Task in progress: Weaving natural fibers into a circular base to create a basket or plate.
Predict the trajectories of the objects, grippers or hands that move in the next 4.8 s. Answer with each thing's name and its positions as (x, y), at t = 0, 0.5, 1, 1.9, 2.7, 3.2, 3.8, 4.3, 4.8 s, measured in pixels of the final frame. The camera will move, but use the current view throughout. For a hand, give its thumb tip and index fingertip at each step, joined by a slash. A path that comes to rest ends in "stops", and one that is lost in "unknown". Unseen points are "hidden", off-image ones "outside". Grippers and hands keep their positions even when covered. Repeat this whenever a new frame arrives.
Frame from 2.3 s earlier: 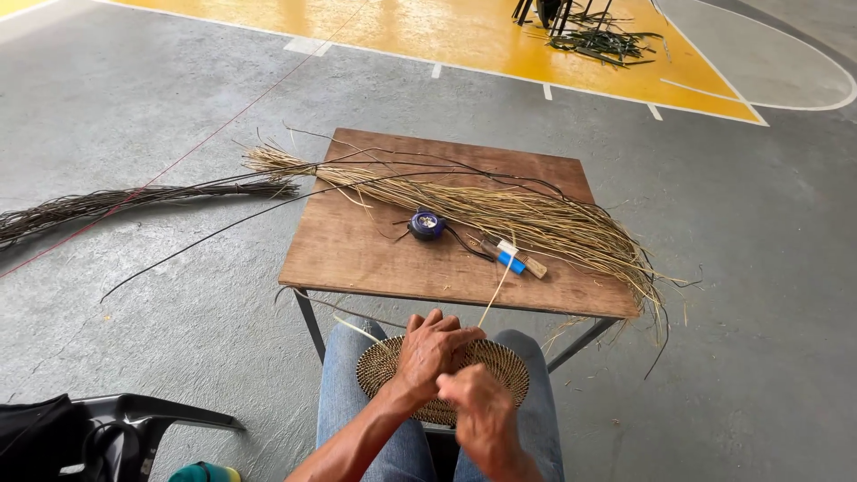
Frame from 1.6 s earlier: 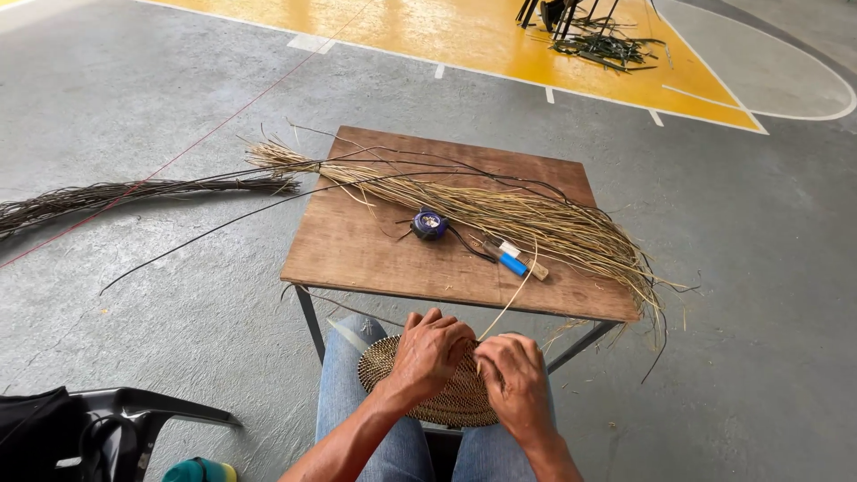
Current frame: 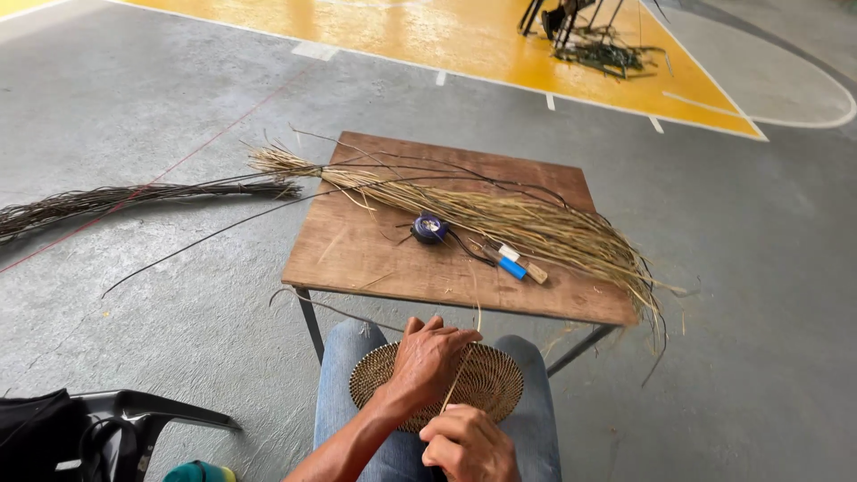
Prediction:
pale weaving fiber strand: (454, 382) (501, 318) (490, 355) (512, 358) (480, 327) (501, 321) (503, 319) (447, 399) (448, 407)
left hand: (466, 349)/(476, 337) (461, 369)/(467, 366) (461, 367)/(471, 349) (465, 364)/(469, 356) (462, 373)/(476, 361) (467, 358)/(480, 346) (467, 382)/(478, 342) (465, 348)/(477, 340) (465, 341)/(475, 335)
right hand: (442, 417)/(442, 419) (430, 367)/(424, 352) (482, 341)/(477, 339) (546, 359)/(549, 348) (476, 343)/(477, 348) (475, 364)/(480, 354) (450, 390)/(456, 367) (407, 465)/(423, 464) (426, 421)/(430, 429)

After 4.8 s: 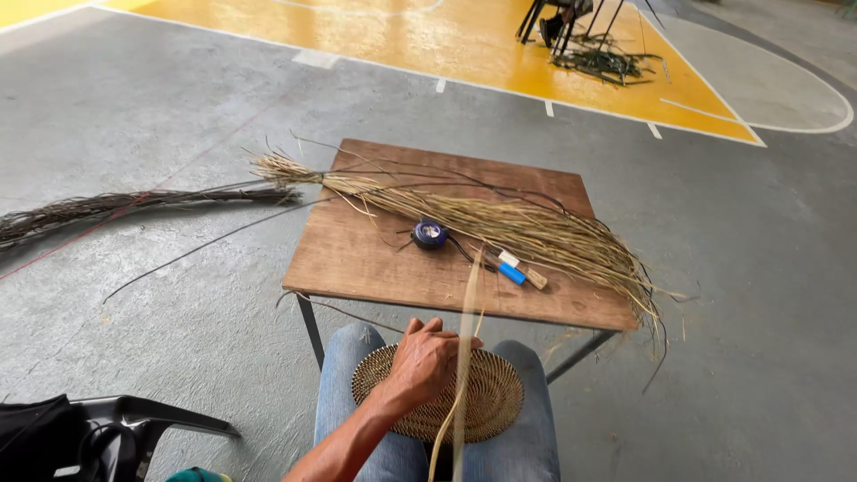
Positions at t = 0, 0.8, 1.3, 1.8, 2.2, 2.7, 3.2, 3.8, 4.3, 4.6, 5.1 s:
pale weaving fiber strand: (449, 415) (488, 315) (481, 331) (503, 317) (491, 316) (499, 324) (450, 396) (479, 336) (486, 334) (514, 366) (489, 353)
left hand: (466, 349)/(477, 343) (464, 377)/(477, 351) (465, 360)/(461, 357) (467, 360)/(462, 360) (457, 362)/(476, 347) (461, 360)/(473, 345) (460, 355)/(468, 343) (459, 371)/(463, 359) (460, 365)/(455, 358) (461, 364)/(457, 360) (464, 373)/(455, 364)
right hand: (426, 429)/(430, 437) (446, 402)/(444, 397) (475, 399)/(475, 379) (480, 347)/(485, 346) (487, 342)/(487, 333) (467, 366)/(474, 353) (452, 442)/(440, 424) (489, 346)/(481, 338) (491, 370)/(493, 362) (667, 359)/(662, 348) (500, 331)/(497, 321)

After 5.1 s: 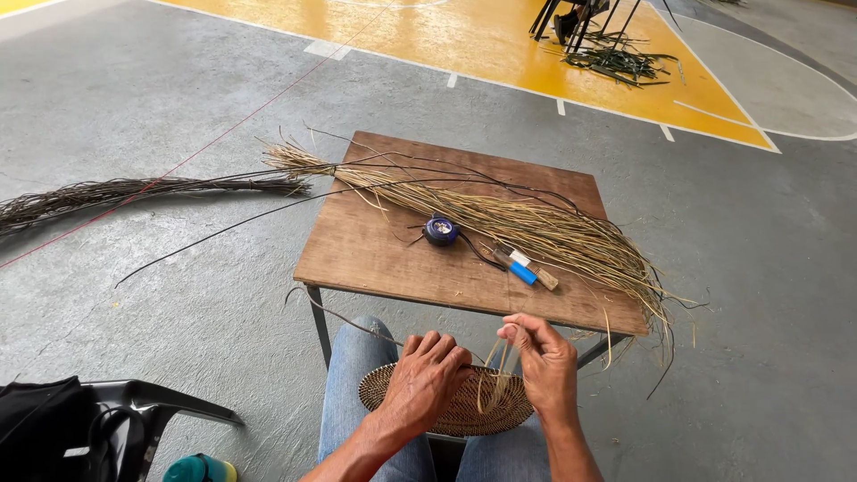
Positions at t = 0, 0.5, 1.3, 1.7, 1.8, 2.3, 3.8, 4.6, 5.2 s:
oval woven basket base: (447, 398) (447, 400) (445, 398) (445, 398) (442, 400) (441, 407) (440, 418) (439, 410) (444, 410)
pale weaving fiber strand: (498, 353) (526, 376) (486, 350) (517, 377) (502, 371) (515, 361) (522, 372) (518, 353) (516, 353)
left hand: (472, 373)/(464, 363) (473, 376)/(464, 366) (470, 373)/(467, 364) (468, 364)/(473, 359) (465, 369)/(470, 362) (446, 384)/(453, 374) (469, 397)/(463, 389) (470, 402)/(476, 389) (481, 400)/(477, 394)
right hand: (510, 332)/(507, 322) (510, 326)/(510, 320) (485, 352)/(480, 333) (513, 401)/(518, 389) (498, 392)/(502, 378) (494, 397)/(487, 387) (497, 406)/(494, 400) (492, 409)/(492, 398) (499, 382)/(500, 382)

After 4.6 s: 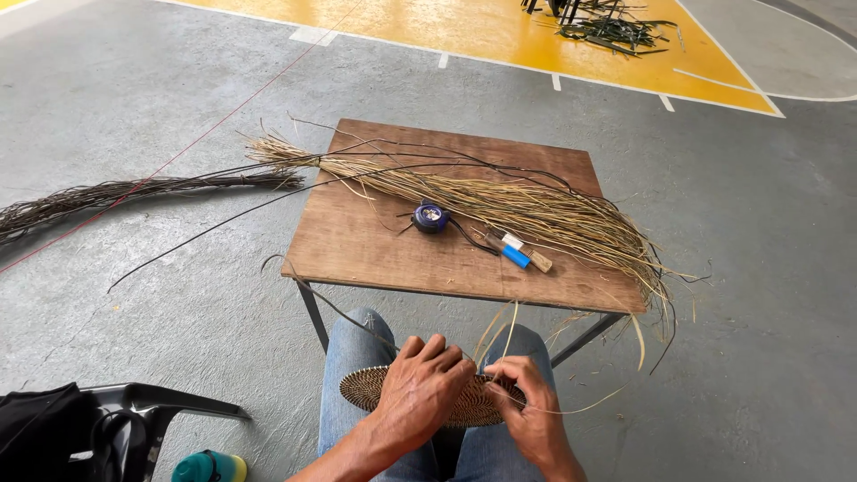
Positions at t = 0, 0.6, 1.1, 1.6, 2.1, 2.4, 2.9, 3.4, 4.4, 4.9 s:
pale weaving fiber strand: (510, 335) (508, 334) (486, 308) (436, 399) (443, 411) (466, 358) (432, 348) (471, 304) (478, 317) (473, 321)
left hand: (462, 385)/(468, 373) (474, 383)/(470, 377) (464, 356)/(475, 342) (466, 354)/(476, 340) (463, 348)/(475, 334) (467, 349)/(475, 336) (462, 341)/(473, 331) (464, 356)/(475, 338) (467, 373)/(464, 365) (460, 375)/(460, 365)
right hand: (486, 391)/(486, 380) (492, 364)/(493, 364) (485, 345)/(487, 339) (420, 455)/(429, 458) (429, 418)/(419, 411) (424, 429)/(425, 405) (428, 462)/(431, 404) (438, 390)/(433, 379) (487, 355)/(490, 357) (473, 357)/(470, 366)

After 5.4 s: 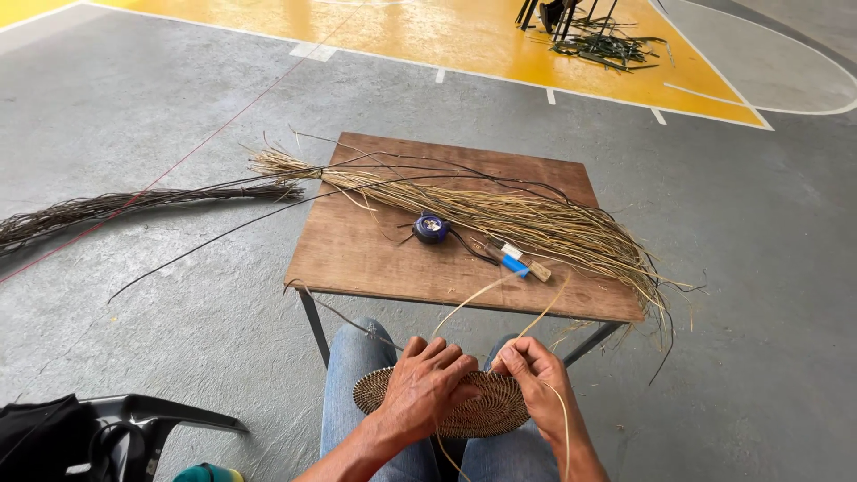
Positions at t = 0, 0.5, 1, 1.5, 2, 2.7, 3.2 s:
pale weaving fiber strand: (526, 329) (497, 389) (503, 381) (497, 389) (512, 413) (502, 400) (507, 351)
left hand: (479, 387)/(470, 368) (475, 389)/(480, 367) (480, 378)/(473, 363) (465, 380)/(464, 371) (468, 396)/(464, 384) (472, 402)/(468, 392) (472, 401)/(466, 392)
right hand: (506, 348)/(499, 356) (502, 350)/(498, 352) (507, 352)/(506, 349) (498, 354)/(498, 356) (490, 370)/(486, 376) (490, 381)/(488, 388) (490, 380)/(482, 390)

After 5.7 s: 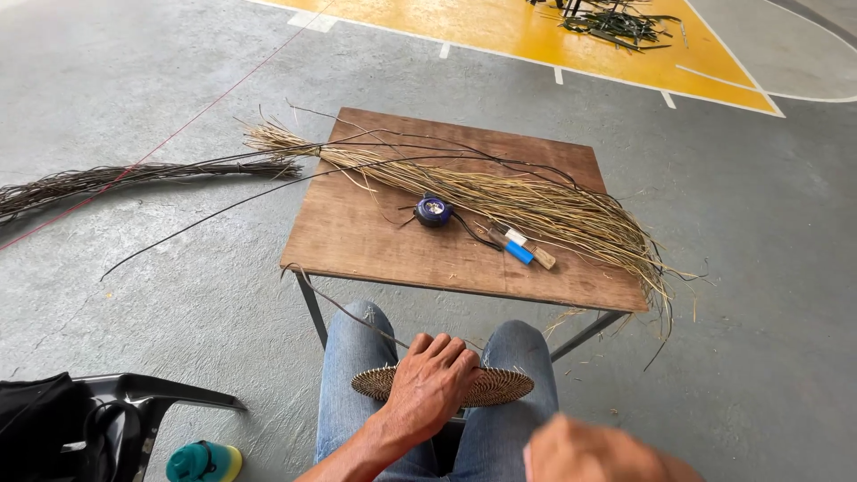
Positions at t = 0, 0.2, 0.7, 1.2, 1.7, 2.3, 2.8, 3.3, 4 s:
left hand: (481, 377)/(471, 367) (485, 387)/(472, 377) (488, 408)/(478, 395) (486, 399)/(476, 387) (478, 381)/(471, 372) (484, 368)/(467, 362) (469, 363)/(473, 353) (469, 373)/(465, 355) (470, 369)/(464, 364)
right hand: (570, 471)/(535, 447) (499, 370)/(498, 373) (494, 393)/(499, 389) (507, 387)/(514, 389) (481, 388)/(489, 377) (486, 357)/(479, 360) (478, 369)/(482, 363) (474, 372)/(480, 369) (481, 353)/(481, 362)

